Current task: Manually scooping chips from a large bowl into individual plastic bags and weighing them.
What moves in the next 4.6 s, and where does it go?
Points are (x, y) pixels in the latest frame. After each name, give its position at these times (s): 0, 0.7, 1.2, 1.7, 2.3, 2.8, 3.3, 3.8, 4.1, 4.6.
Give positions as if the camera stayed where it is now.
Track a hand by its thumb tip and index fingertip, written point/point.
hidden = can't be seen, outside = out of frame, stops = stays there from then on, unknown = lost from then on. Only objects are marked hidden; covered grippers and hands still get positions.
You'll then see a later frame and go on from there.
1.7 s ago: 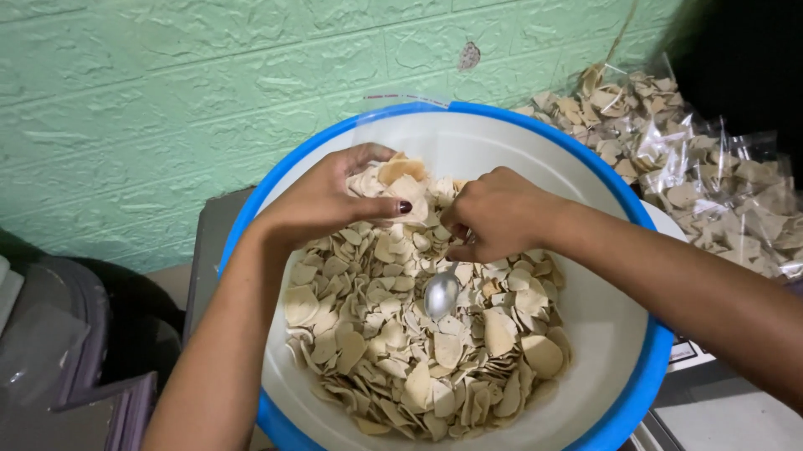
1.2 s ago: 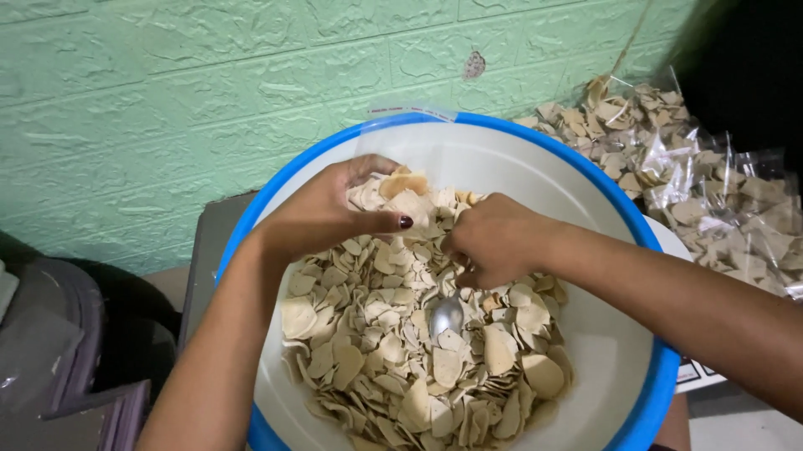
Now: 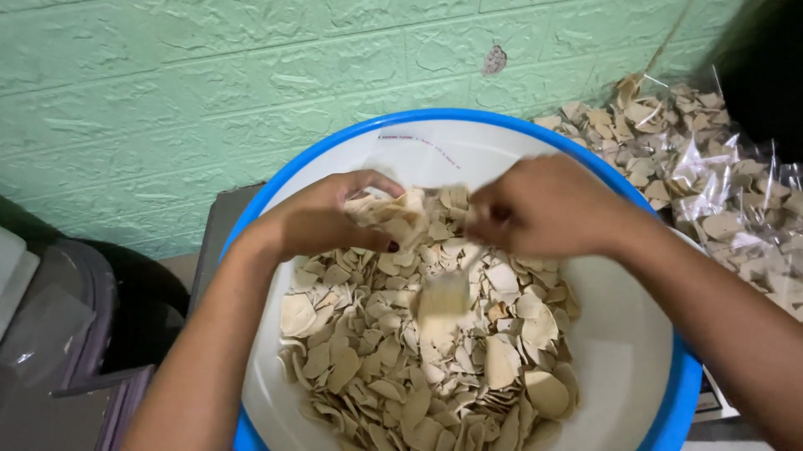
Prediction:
metal spoon: (462, 273) (433, 189) (504, 53) (442, 164) (461, 115) outside (683, 199) (706, 185) (769, 170) (765, 173)
clear plastic bag of chips: (395, 207) (421, 217) (385, 150) (412, 181) (429, 163) (751, 137) (664, 258) (665, 268) stops
left hand: (394, 259)/(400, 207) (403, 274)/(440, 201) (414, 203)/(412, 138) (439, 232)/(436, 150) (399, 197)/(391, 146) (370, 176)/(382, 151) (359, 198)/(371, 174) (354, 197)/(366, 174) stops
right hand: (474, 235)/(499, 239) (476, 179)/(482, 174) (543, 98)/(544, 106) (453, 203)/(447, 159) (482, 145)/(468, 152) outside/(781, 100) (698, 234)/(683, 246) (730, 219)/(712, 221) (781, 213)/(762, 214) (770, 220)/(757, 221)

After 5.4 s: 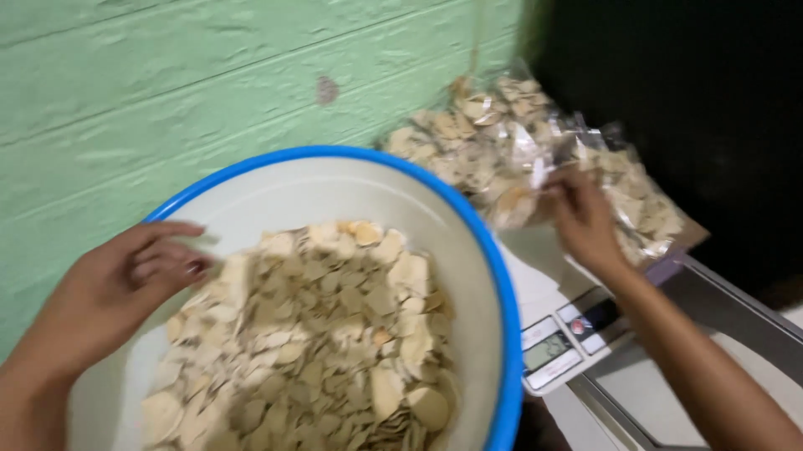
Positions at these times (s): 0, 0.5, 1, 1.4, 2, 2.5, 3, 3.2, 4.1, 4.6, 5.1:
metal spoon: (542, 160) (337, 101) (306, 153) (376, 328) (391, 370) (384, 335) (323, 193) (277, 227) (226, 117) (215, 105) (627, 53)
clear plastic bag of chips: (514, 200) (279, 209) (200, 248) (182, 230) (184, 231) (204, 255) (251, 272) (250, 271) (201, 237) (234, 224) (564, 185)
left hand: (197, 267)/(204, 238) (229, 300)/(229, 212) (228, 286)/(210, 225) (191, 251)/(186, 194) (212, 273)/(151, 199) (214, 308)/(215, 220) (247, 329)/(264, 254) (260, 326)/(264, 233) (217, 293)/(211, 204) (244, 285)/(219, 196) (190, 262)/(194, 205)
right hand: (554, 187)/(547, 183) (344, 171)/(334, 174) (353, 168)/(355, 168) (395, 292)/(406, 291) (400, 331)/(399, 346) (394, 311)/(402, 321) (334, 178)/(356, 172) (276, 213)/(306, 200) (269, 153)/(280, 146) (239, 171)/(237, 164) (585, 117)/(577, 139)

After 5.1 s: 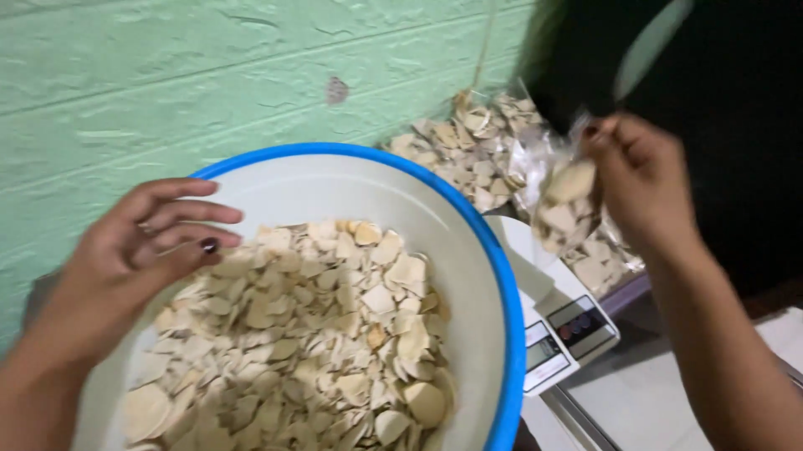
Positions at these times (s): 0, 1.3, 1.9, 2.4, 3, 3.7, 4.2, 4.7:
metal spoon: (630, 83) (541, 179) (545, 194) (521, 200) (597, 44) (552, 87) (563, 82) (389, 372)
clear plastic bag of chips: (567, 198) (520, 247) (520, 247) (515, 243) (551, 84) (532, 118) (540, 127) (540, 127)
left hand: (208, 248)/(213, 193) (213, 254)/(222, 213) (212, 256)/(223, 218) (207, 260)/(223, 224) (205, 263)/(217, 228) (212, 273)/(227, 238) (210, 273)/(221, 233) (162, 248)/(153, 195)
right hand: (588, 137)/(581, 156) (554, 200)/(547, 208) (549, 211)/(540, 219) (531, 219)/(526, 238) (584, 77)/(573, 86) (555, 111)/(554, 115) (563, 98)/(571, 103) (442, 335)/(440, 338)

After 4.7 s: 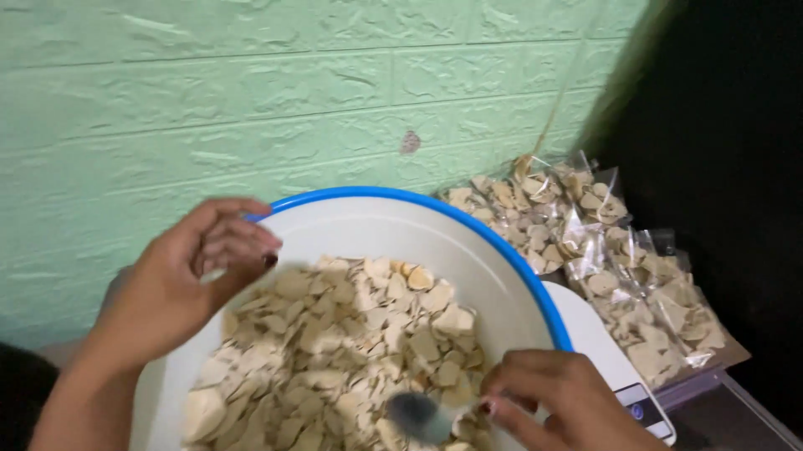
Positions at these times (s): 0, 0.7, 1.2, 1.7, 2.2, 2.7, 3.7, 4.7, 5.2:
metal spoon: (439, 417) (558, 375) (558, 353) (559, 335) (503, 372) (395, 197) (342, 240) (348, 290) (359, 297)
clear plastic bag: hidden (81, 438) (81, 438) (107, 447) outside (275, 299) (342, 265) (338, 274) (328, 283)
left hand: (265, 263)/(265, 216) outside/(120, 433) outside/(157, 435) outside/(99, 436) outside (193, 284)/(83, 219) (320, 267)/(346, 221) (320, 292)/(345, 250) (361, 339)/(371, 271)
right hand: (498, 390)/(493, 392) (572, 339)/(565, 343) unknown

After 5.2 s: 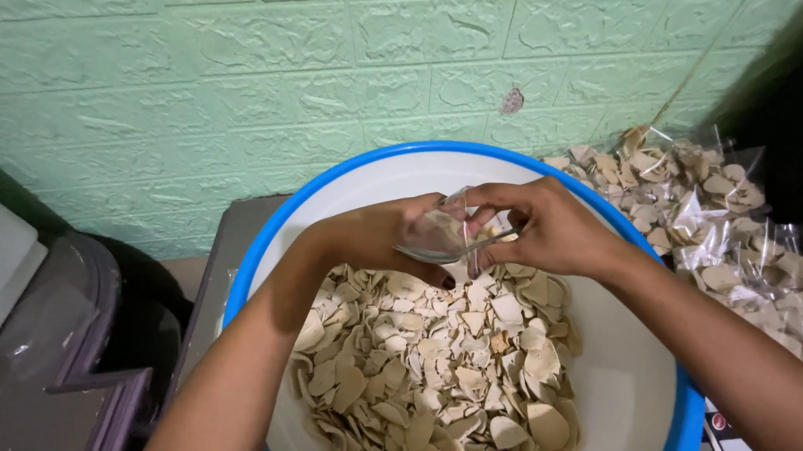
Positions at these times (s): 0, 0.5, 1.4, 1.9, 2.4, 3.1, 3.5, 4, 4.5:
metal spoon: (458, 252) (486, 188) (443, 276) (420, 290) (425, 328) (450, 297) (491, 227) (458, 231) (493, 190)
clear plastic bag: (442, 229) (427, 223) (416, 193) (417, 193) (420, 191) (416, 204) (408, 231) (437, 235) (404, 185)
left hand: (462, 291)/(471, 228) (442, 268)/(436, 218) (412, 245)/(408, 195) (412, 248)/(409, 196) (414, 248)/(407, 196) (404, 262)/(401, 204) (397, 281)/(394, 223) (436, 287)/(441, 243) (410, 227)/(405, 187)
right hand: (466, 266)/(453, 202) (497, 199)/(506, 179) (483, 270)/(477, 269) (457, 285)/(452, 288) (443, 324)/(444, 329) (467, 273)/(468, 280) (511, 203)/(532, 221) (481, 230)/(486, 226) (536, 182)/(543, 190)

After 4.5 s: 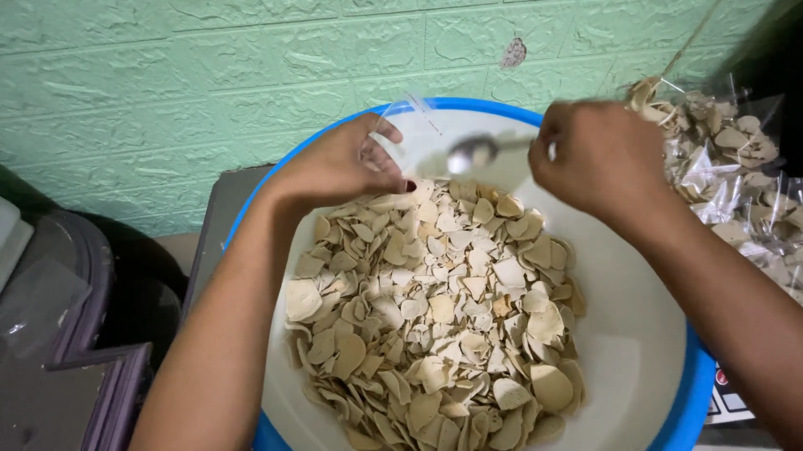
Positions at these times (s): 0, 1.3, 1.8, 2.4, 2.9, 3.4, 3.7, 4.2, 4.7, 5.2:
metal spoon: (494, 148) (474, 300) (486, 311) (480, 258) (504, 206) (475, 209) (460, 204) (462, 184) (465, 291) (384, 246)
clear plastic bag: (399, 144) (428, 155) (439, 180) (417, 195) (402, 214) (431, 223) (433, 222) (412, 235) (398, 237) (388, 206)
left hand: (406, 189)/(400, 146) (436, 185)/(421, 159) (453, 178)/(437, 189) (437, 189)/(414, 201) (422, 209)/(390, 194) (463, 209)/(446, 215) (462, 195)/(456, 219) (442, 187)/(428, 210) (381, 185)/(402, 202) (368, 161)/(395, 159)
right hand: (541, 137)/(548, 145) (487, 285)/(498, 285) (491, 300)/(504, 297) (489, 226)/(520, 237) (515, 182)/(563, 194) (488, 209)/(495, 215) (486, 196)/(486, 199) (506, 171)/(515, 172) (471, 246)/(505, 249) (455, 249)/(416, 237)

